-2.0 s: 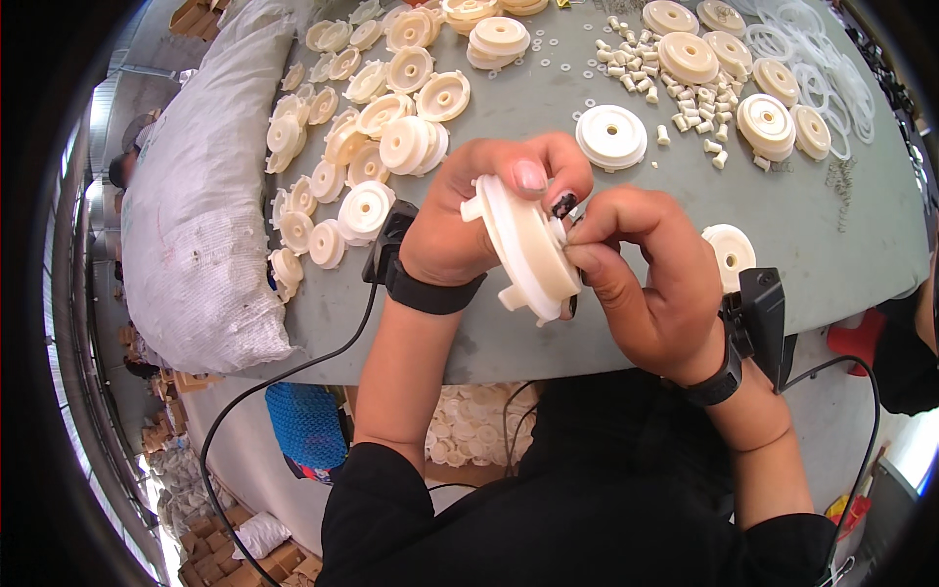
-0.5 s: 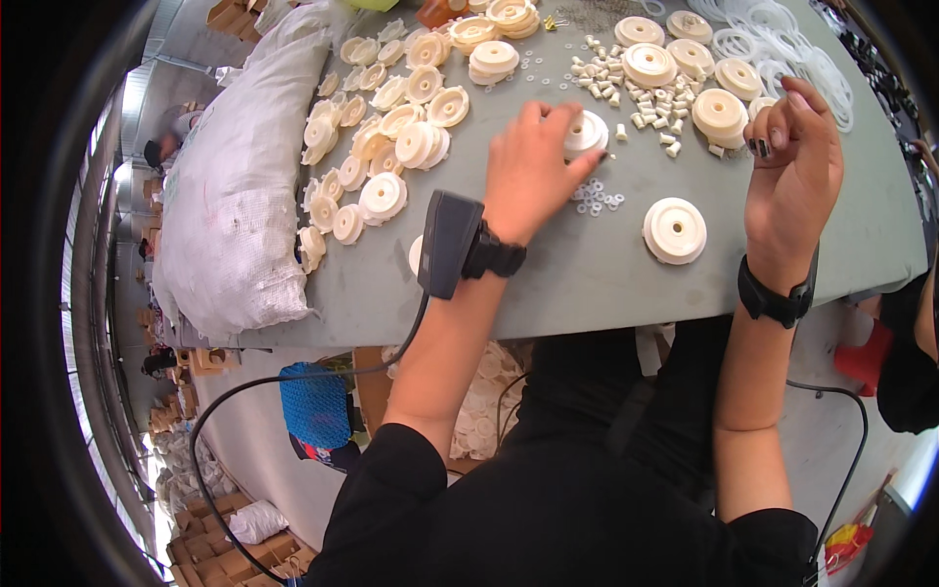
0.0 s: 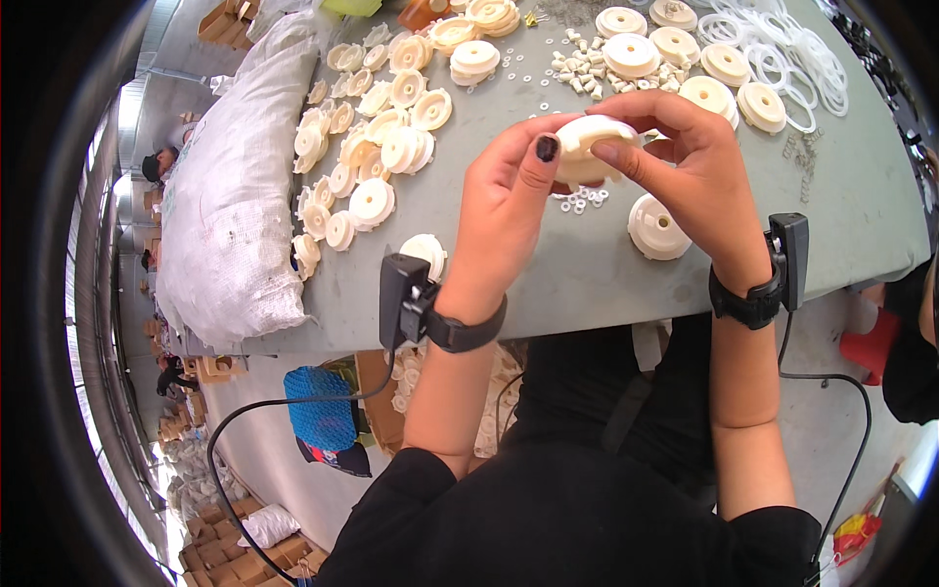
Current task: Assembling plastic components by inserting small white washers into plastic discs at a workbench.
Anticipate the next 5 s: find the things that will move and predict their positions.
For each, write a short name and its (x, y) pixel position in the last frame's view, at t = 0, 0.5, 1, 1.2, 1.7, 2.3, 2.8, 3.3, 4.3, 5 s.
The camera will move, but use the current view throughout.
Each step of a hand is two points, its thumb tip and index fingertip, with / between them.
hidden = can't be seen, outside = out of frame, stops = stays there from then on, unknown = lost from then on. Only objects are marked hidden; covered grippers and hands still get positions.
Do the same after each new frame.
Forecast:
cream plastic disc: (593, 148) (582, 143) (485, 105) (493, 110) (543, 106) (496, 103) (504, 114) (551, 123) (534, 126) (574, 132)
left hand: (547, 137)/(579, 126) (546, 157)/(530, 138) (473, 113)/(465, 106) (481, 116)/(490, 101) (525, 115)/(533, 104) (486, 104)/(495, 95) (497, 109)/(504, 93) (535, 128)/(554, 95) (525, 128)/(537, 103) (570, 151)/(572, 92)
right hand: (608, 151)/(598, 114) (598, 149)/(596, 116) (620, 131)/(620, 105) (639, 154)/(642, 136) (621, 145)/(616, 129) (615, 133)/(608, 125) (621, 174)/(628, 172) (618, 148)/(611, 148) (761, 147)/(762, 142) (592, 165)/(597, 162)

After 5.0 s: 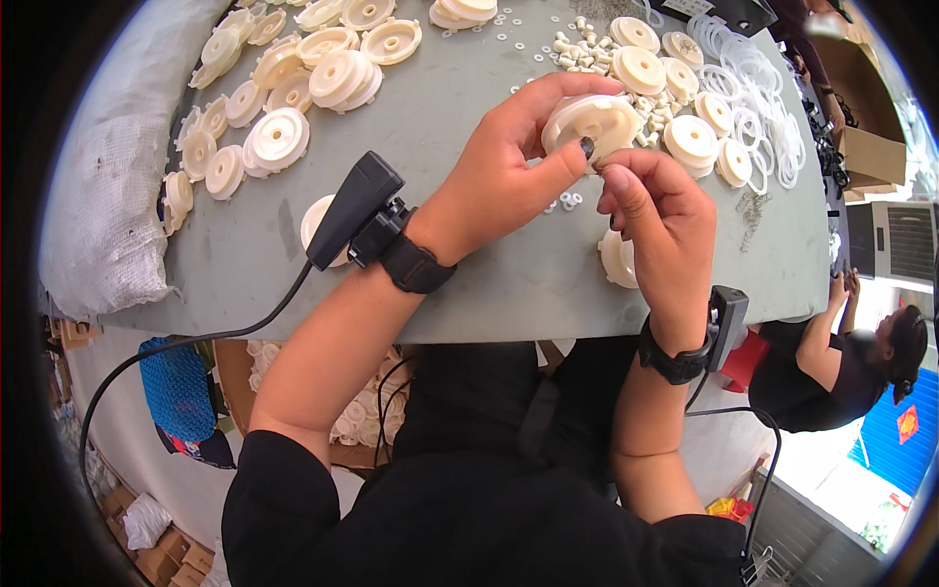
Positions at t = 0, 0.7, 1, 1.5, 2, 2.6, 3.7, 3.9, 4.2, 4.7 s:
cream plastic disc: (591, 129) (594, 130) (596, 131) (604, 138) (613, 155) (613, 157) (564, 125) (564, 168) (562, 175) (545, 157)
small metal spring: (596, 161) (597, 140) (599, 141) (607, 152) hidden hidden hidden hidden hidden hidden
left hand: (595, 151)/(612, 89) (599, 147)/(609, 92) (587, 144)/(612, 97) (599, 162)/(618, 107) (626, 188)/(634, 124) (614, 176)/(620, 142) (551, 122)/(581, 38) (515, 160)/(588, 73) (525, 168)/(587, 87) (485, 147)/(557, 68)
right hand: (608, 174)/(602, 169) (629, 172)/(612, 155) (625, 179)/(621, 159) (624, 180)/(627, 156) (622, 171)/(638, 154) (619, 173)/(636, 157) (642, 150)/(645, 135) (602, 157)/(610, 146) (605, 174)/(603, 159) (575, 200)/(582, 186)

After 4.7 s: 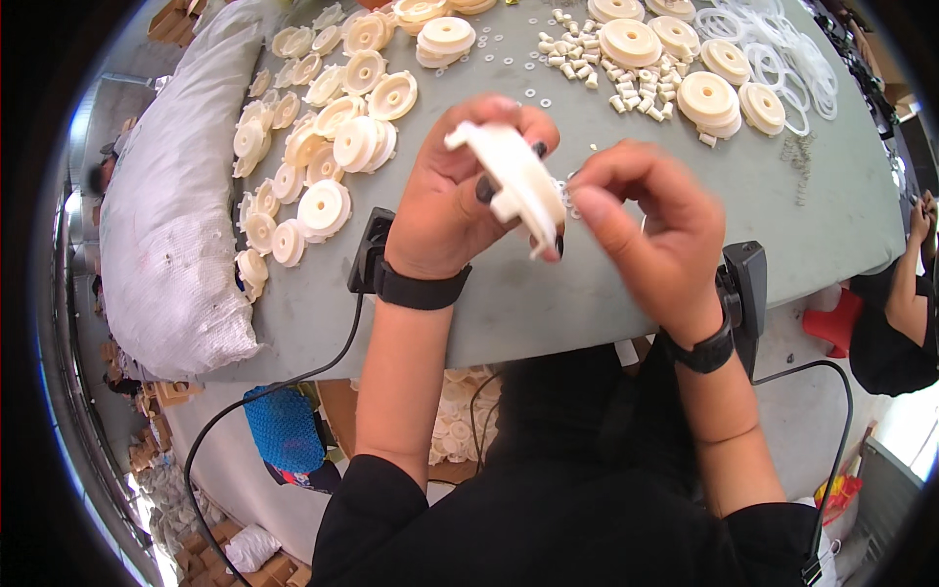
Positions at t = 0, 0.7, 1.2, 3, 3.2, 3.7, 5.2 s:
cream plastic disc: (514, 185) (406, 292) hidden hidden hidden hidden hidden
cream plastic disc: (358, 142) (358, 142) (358, 142) (545, 117) (547, 116) (557, 121) (565, 114)
small cream plastic peg: hidden (605, 169) (605, 169) (701, 136) hidden hidden hidden
left hand: (452, 196)/(500, 95) (417, 289)/(377, 253) (384, 427)/(367, 399) (528, 114)/(531, 95) (541, 116)/(533, 92) (556, 125)/(547, 94) (561, 134)/(549, 78)
right hand: (571, 211)/(574, 195) (641, 144)/(638, 141) (647, 144)/(640, 140) (709, 126)/(716, 113) (781, 150)/(791, 142) (792, 158)/(796, 147) (600, 130)/(627, 124)

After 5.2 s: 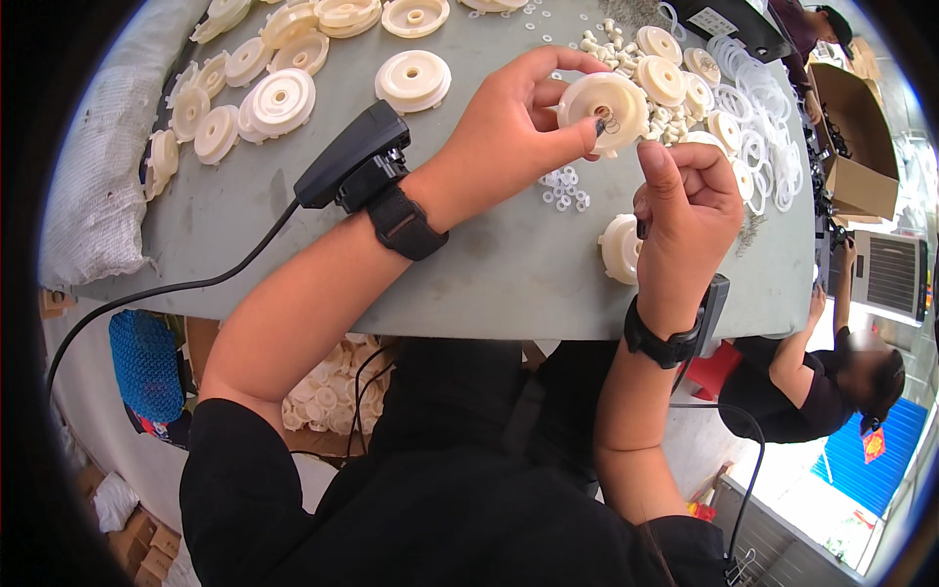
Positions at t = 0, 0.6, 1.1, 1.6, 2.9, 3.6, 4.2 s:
cream plastic disc: (603, 113) (610, 120) (611, 120) (617, 127) (612, 131) (606, 135) (609, 142)
small metal spring: (605, 119) (610, 126) (615, 130) (620, 135) (610, 139) (605, 141) (607, 148)
left hand: (596, 129)/(604, 75) (604, 145)/(616, 85) (601, 146)/(611, 93) (615, 161)/(621, 104) (610, 164)/(611, 115) (607, 163)/(605, 123) (599, 162)/(604, 125)
right hand: (642, 145)/(658, 150) (622, 160)/(626, 151) (633, 159)/(635, 142) (633, 156)/(638, 144) (623, 159)/(626, 144) (617, 156)/(620, 148) (624, 162)/(621, 151)

